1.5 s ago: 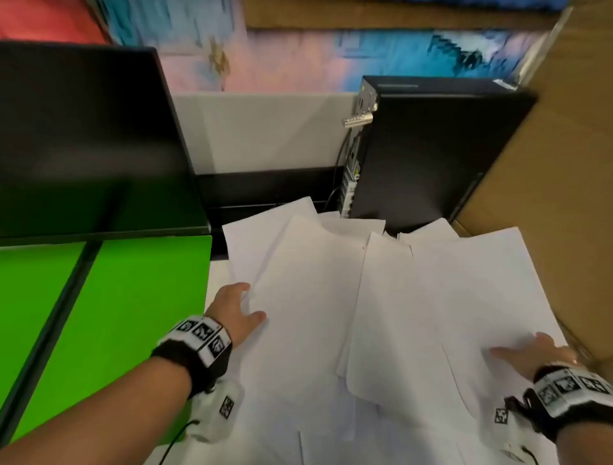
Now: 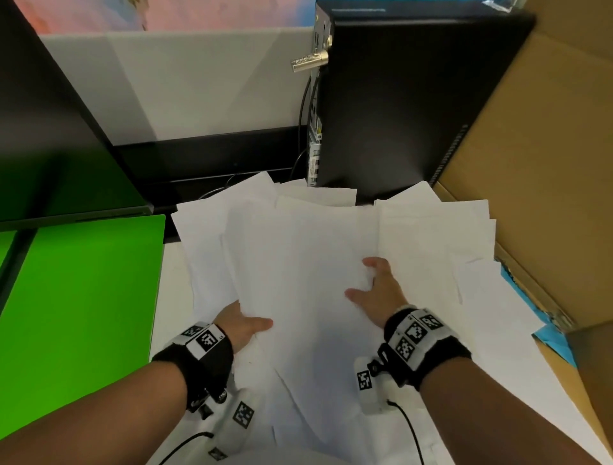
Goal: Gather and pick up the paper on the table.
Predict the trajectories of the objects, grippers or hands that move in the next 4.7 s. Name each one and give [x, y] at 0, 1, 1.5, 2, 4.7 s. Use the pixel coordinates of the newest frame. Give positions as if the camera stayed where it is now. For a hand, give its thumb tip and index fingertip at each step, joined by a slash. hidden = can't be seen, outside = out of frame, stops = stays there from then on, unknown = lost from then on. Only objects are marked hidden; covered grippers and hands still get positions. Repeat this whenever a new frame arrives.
stack of white paper sheets: [330, 307] [336, 305] [380, 264] [340, 240] hidden
left hand: [278, 320]/[262, 308] [258, 319]/[245, 309] [257, 316]/[235, 310] [255, 301]/[241, 311] unknown
right hand: [348, 289]/[363, 263] [450, 296]/[478, 285] [547, 171]/[545, 189] [470, 110]/[487, 95] unknown

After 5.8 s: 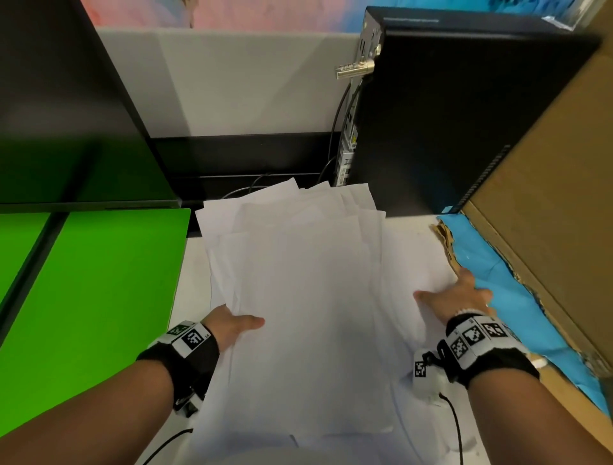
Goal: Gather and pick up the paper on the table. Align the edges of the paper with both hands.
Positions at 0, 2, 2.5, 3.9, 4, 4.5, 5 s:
stack of white paper sheets: [311, 321] [374, 264] [297, 316] [317, 304] [320, 316] [310, 302] [330, 188]
left hand: [269, 321]/[249, 325] [253, 296]/[246, 311] [273, 323]/[251, 309] [269, 299]/[250, 293] [269, 314]/[254, 307] [272, 334]/[256, 327] [273, 246]/[263, 215]
right hand: [415, 294]/[460, 273] [477, 249]/[483, 243] [345, 313]/[359, 298] [363, 293]/[376, 275] [374, 291]/[397, 278] [363, 307]/[365, 290] [383, 231]/[395, 216]

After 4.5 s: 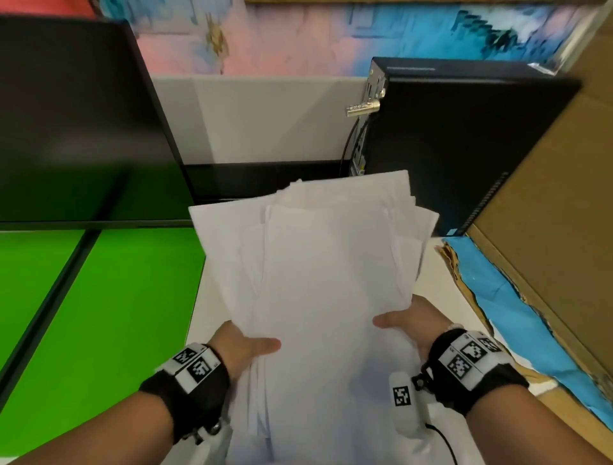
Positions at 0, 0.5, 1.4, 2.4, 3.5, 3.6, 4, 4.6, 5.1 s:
stack of white paper sheets: [321, 316] [341, 210] [315, 175] [356, 200] [381, 159] [373, 206] [361, 241] [377, 244] [350, 224]
left hand: [285, 346]/[269, 340] [289, 260]/[280, 233] [253, 262]/[255, 236] [277, 255]/[268, 228] [305, 209]/[287, 156] [297, 241]/[286, 184] [291, 269]/[285, 208] [298, 173]/[266, 101] [259, 169]/[240, 110]
right hand: [372, 323]/[373, 307] [388, 248]/[400, 236] [433, 313]/[397, 267] [400, 287]/[408, 255] [434, 220]/[457, 206] [431, 256]/[450, 206] [445, 297]/[425, 232] [430, 280]/[444, 211] [409, 245]/[423, 231]

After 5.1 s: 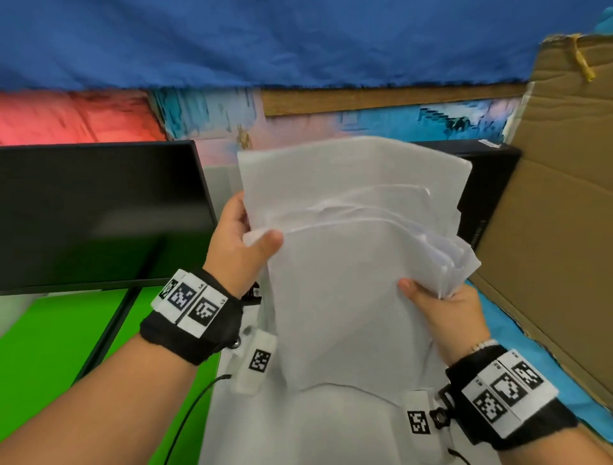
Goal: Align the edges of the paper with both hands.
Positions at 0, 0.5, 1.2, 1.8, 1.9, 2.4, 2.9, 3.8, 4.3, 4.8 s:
stack of white paper sheets: [350, 264] [362, 299] [366, 285] [366, 293] [363, 288] [356, 288] [370, 278] [380, 249] [379, 262] [373, 267]
left hand: [287, 228]/[271, 193] [309, 305]/[303, 277] [314, 304]/[301, 260] [305, 310]/[295, 268] [302, 304]/[297, 271] [297, 298]/[283, 258] [269, 275]/[274, 275] [308, 296]/[309, 280] [327, 310]/[314, 279] [326, 284]/[315, 261]
right hand: [398, 279]/[409, 268] [406, 316]/[413, 270] [426, 266]/[451, 223] [483, 217]/[488, 223] [455, 230]/[469, 221] [404, 297]/[413, 269] [419, 292]/[423, 277] [417, 285]/[423, 271] [415, 272]/[434, 236] [411, 259]/[431, 222]

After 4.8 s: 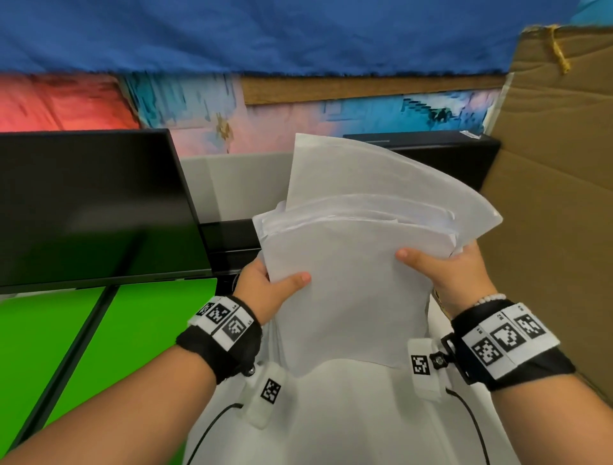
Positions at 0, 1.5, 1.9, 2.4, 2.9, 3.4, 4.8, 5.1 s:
stack of white paper sheets: [356, 259] [347, 263] [344, 285] [343, 287] [348, 294] [347, 285] [355, 311] [352, 298]
left hand: [310, 277]/[299, 254] [302, 260]/[275, 224] [301, 242]/[271, 186] [301, 252]/[274, 206] [271, 218]/[282, 222] [310, 247]/[280, 217] [305, 290]/[287, 249] [294, 263]/[280, 221]
right hand: [393, 249]/[413, 213] [399, 258]/[407, 244] [413, 235]/[435, 189] [404, 241]/[412, 220] [434, 228]/[431, 229] [393, 263]/[405, 244] [419, 307]/[400, 254] [414, 280]/[412, 247]

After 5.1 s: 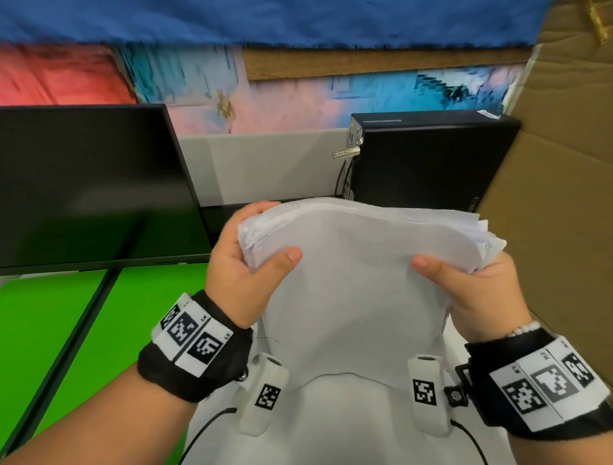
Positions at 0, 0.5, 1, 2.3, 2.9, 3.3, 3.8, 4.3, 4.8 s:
stack of white paper sheets: [359, 288] [359, 299] [358, 289] [359, 301] [372, 299] [374, 242] [362, 292] [357, 317] [357, 316]
left hand: [297, 250]/[283, 205] [268, 224]/[280, 220] [316, 283]/[276, 226] [318, 296]/[294, 258] [309, 296]/[293, 279] [279, 278]/[264, 260] [278, 295]/[270, 277] [246, 299]/[255, 279] [237, 277]/[239, 274]
right hand: [427, 270]/[425, 234] [422, 269]/[434, 226] [438, 248]/[433, 238] [402, 290]/[421, 240] [432, 244]/[442, 226] [493, 246]/[500, 226] [443, 306]/[449, 282] [458, 315]/[449, 291] [455, 311]/[447, 290]

